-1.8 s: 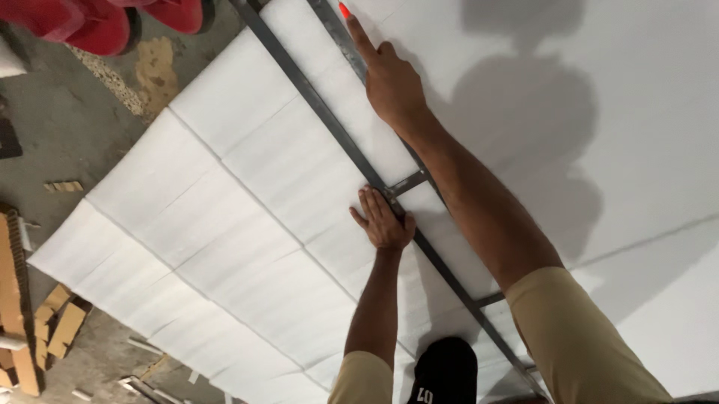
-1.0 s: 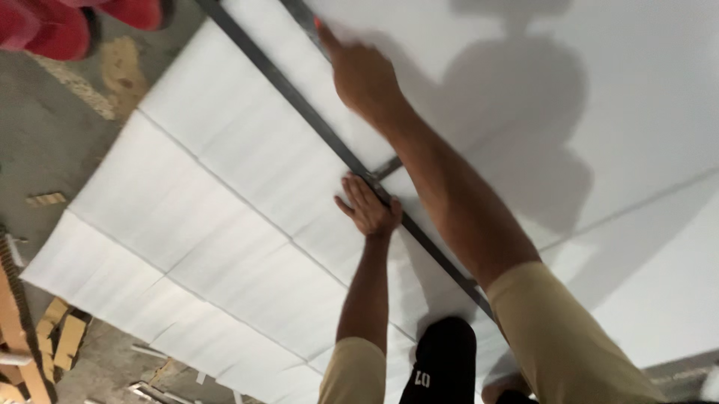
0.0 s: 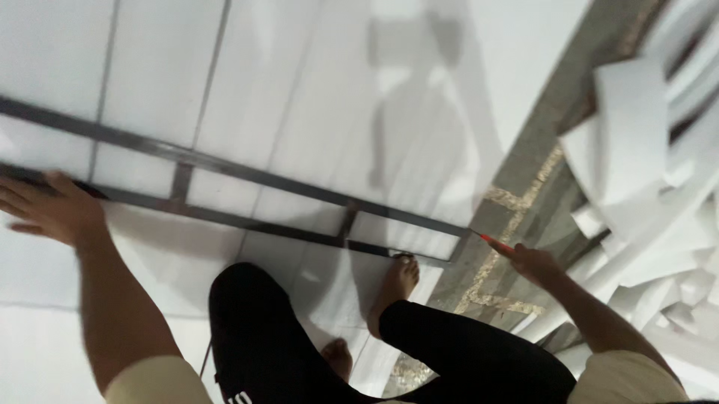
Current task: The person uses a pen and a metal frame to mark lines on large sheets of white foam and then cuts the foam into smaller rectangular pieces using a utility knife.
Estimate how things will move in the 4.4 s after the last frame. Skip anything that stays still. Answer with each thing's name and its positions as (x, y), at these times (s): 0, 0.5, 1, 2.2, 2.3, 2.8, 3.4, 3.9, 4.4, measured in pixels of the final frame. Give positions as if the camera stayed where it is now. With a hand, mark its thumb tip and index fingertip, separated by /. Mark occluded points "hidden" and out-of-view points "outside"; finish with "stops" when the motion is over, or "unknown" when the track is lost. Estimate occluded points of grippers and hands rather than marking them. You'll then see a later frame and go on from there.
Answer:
dark metal ladder-shaped frame: (181, 185) (181, 171) (170, 85) outside outside outside (327, 33) outside outside
orange-red utility knife: (494, 244) (469, 234) (512, 189) (531, 122) (531, 122) (532, 115) (597, 230) (520, 102) (502, 38)
left hand: (48, 168)/outside (191, 185)/(134, 188) (165, 102)/(100, 105) (210, 9)/(142, 5) (211, 9)/(143, 8) (213, 14)/(137, 19) (320, 62)/(272, 41) outside outside
right hand: (510, 260)/(489, 237) (452, 232)/(459, 225) (490, 194)/(490, 195) (511, 130)/(514, 128) (512, 130)/(515, 130) (515, 115)/(522, 107) (577, 201)/(591, 207) (501, 108)/(510, 112) (470, 27)/(481, 30)

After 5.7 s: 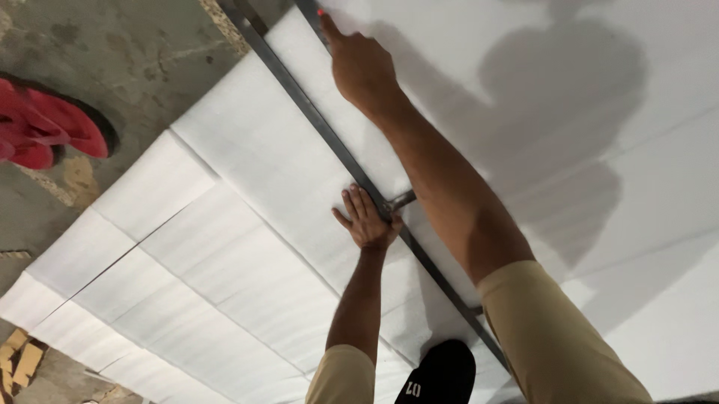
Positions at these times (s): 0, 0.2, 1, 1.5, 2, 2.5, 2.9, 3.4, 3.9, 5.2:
dark metal ladder-shaped frame: (475, 311) (475, 311) (475, 311) (481, 308) (548, 308) (674, 266) (665, 268) (638, 265) (625, 268) (683, 276)
orange-red utility knife: (321, 15) (365, 79) outside outside outside outside outside outside outside outside
left hand: (395, 216)/(358, 190) (390, 209)/(355, 187) (382, 221)/(380, 216) (465, 311)/(432, 291) (518, 292)/(494, 284) (645, 274)/(613, 254) (644, 280)/(615, 262) (629, 274)/(588, 252) (593, 276)/(579, 254) (583, 148)/(540, 115)
right hand: (345, 51)/(322, 3) (387, 115)/(369, 69) outside outside outside outside outside outside outside outside

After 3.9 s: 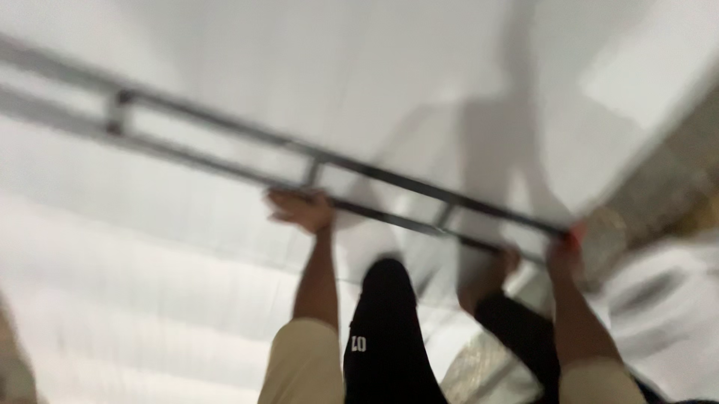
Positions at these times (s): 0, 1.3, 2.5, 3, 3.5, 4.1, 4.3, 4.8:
dark metal ladder-shaped frame: (312, 172) (268, 184) (268, 184) (268, 184) (268, 184) (259, 136) (274, 30) outside
orange-red utility knife: (574, 238) (97, 55) (60, 117) (494, 197) (568, 196) (601, 163) (629, 98) (626, 62)
left hand: (316, 188)/(277, 189) (125, 165)/(76, 172) (125, 164)/(86, 174) (102, 171)/(68, 182) (284, 186)/(235, 197) (269, 142)/(222, 148) (286, 53)/(231, 54) (283, 12)/(221, 29)
right hand: (561, 219)/(563, 213) (123, 85)/(100, 48) (115, 143)/(53, 111) (513, 215)/(489, 189) (561, 201)/(569, 189) (571, 163)/(579, 162) (596, 107)/(603, 100) (602, 73)/(612, 68)

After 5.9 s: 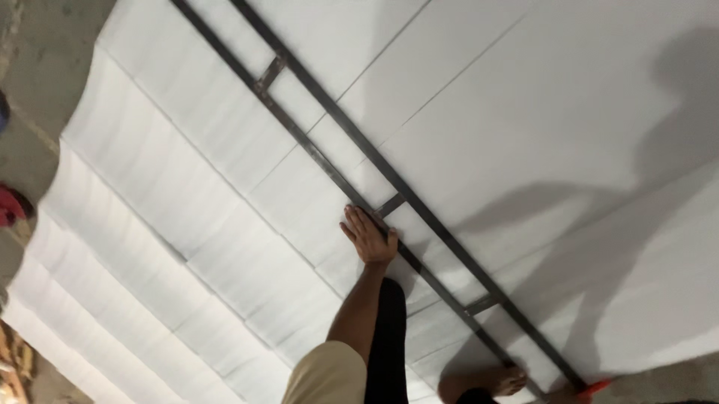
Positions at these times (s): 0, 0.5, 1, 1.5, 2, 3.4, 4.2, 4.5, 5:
dark metal ladder-shaped frame: (391, 205) (366, 175) (254, 171) (259, 172) (259, 172) (259, 172) (259, 172) (258, 168) outside
orange-red utility knife: (593, 389) (580, 332) (531, 209) (552, 229) (5, 24) (290, 152) (569, 204) (530, 209) (615, 95)
left hand: (393, 227)/(358, 206) (369, 198)/(333, 181) (267, 183)/(221, 191) (152, 155)/(117, 165) (78, 139)/(25, 144) (62, 136)/(5, 147) (283, 183)/(231, 186) (274, 172)/(224, 178) (294, 26)/(233, 34)
right hand: (567, 352)/(595, 355) (572, 313)/(602, 311) (514, 212)/(525, 209) (536, 214)/(552, 213) (31, 48)/(12, 18) (317, 174)/(285, 144) (567, 219)/(574, 201) (512, 208)/(514, 204) (584, 103)/(595, 94)

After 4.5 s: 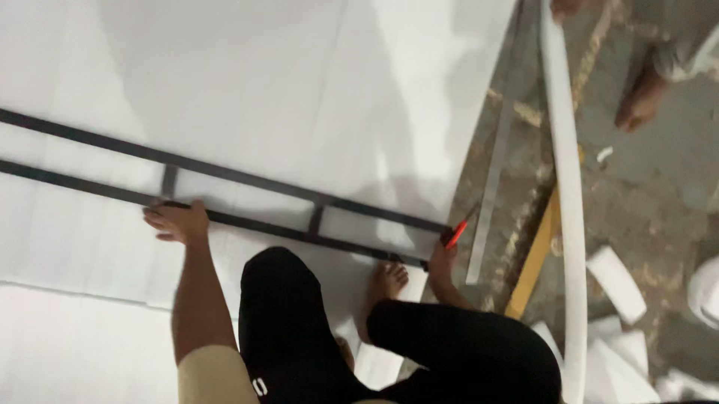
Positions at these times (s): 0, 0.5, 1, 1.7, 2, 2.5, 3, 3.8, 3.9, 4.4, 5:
dark metal ladder-shaped frame: (169, 181) (187, 36) (208, 10) (247, 57) (237, 39) outside outside (200, 39) stops
orange-red utility knife: (456, 235) (500, 122) (498, 103) (524, 148) (512, 132) (317, 14) (289, 1) outside outside outside outside
left hand: (199, 203)/(148, 207) (215, 74)/(163, 77) (244, 65)/(194, 63) (274, 97)/(227, 91) (269, 84)/(221, 79) (53, 136)/outside (2, 125)/outside (71, 22)/(18, 25) (24, 8)/outside (46, 15)/(1, 21) (60, 21)/(16, 29)
right hand: (439, 235)/(442, 232) (478, 134)/(485, 127) (482, 111)/(497, 95) (506, 161)/(516, 168) (495, 144)/(509, 140) (315, 32)/(320, 23) (287, 19)/(292, 10) outside outside outside outside

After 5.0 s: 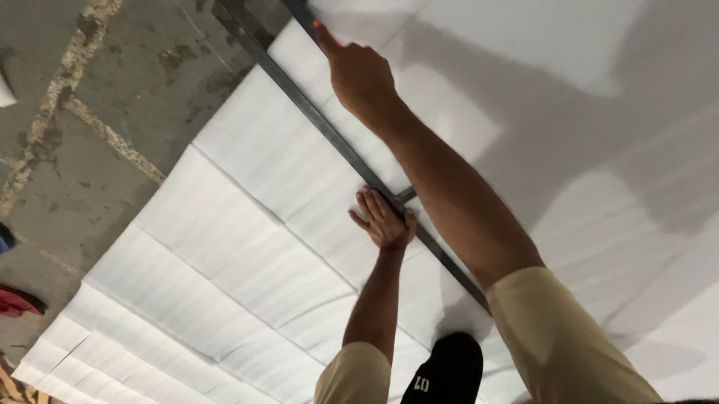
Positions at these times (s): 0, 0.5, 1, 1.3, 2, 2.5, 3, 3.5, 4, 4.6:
dark metal ladder-shaped frame: (480, 296) (480, 296) (480, 296) (480, 296) (530, 294) (669, 249) stops
orange-red utility knife: (319, 27) (499, 255) outside outside outside (697, 373) (702, 311) (706, 316) stops
left hand: (408, 209)/(373, 190) (399, 199)/(362, 184) (404, 223)/(382, 211) (476, 283)/(446, 270) (485, 272)/(472, 254) (600, 290)/(595, 259) (575, 282)/(577, 255) (577, 268)/(585, 246) (589, 276)/(589, 255) (592, 303)/(611, 283)
right hand: (340, 59)/(317, 17) (507, 285)/(500, 249) outside outside outside (682, 380)/(698, 374) (686, 322)/(710, 316) (714, 380)/outside outside outside

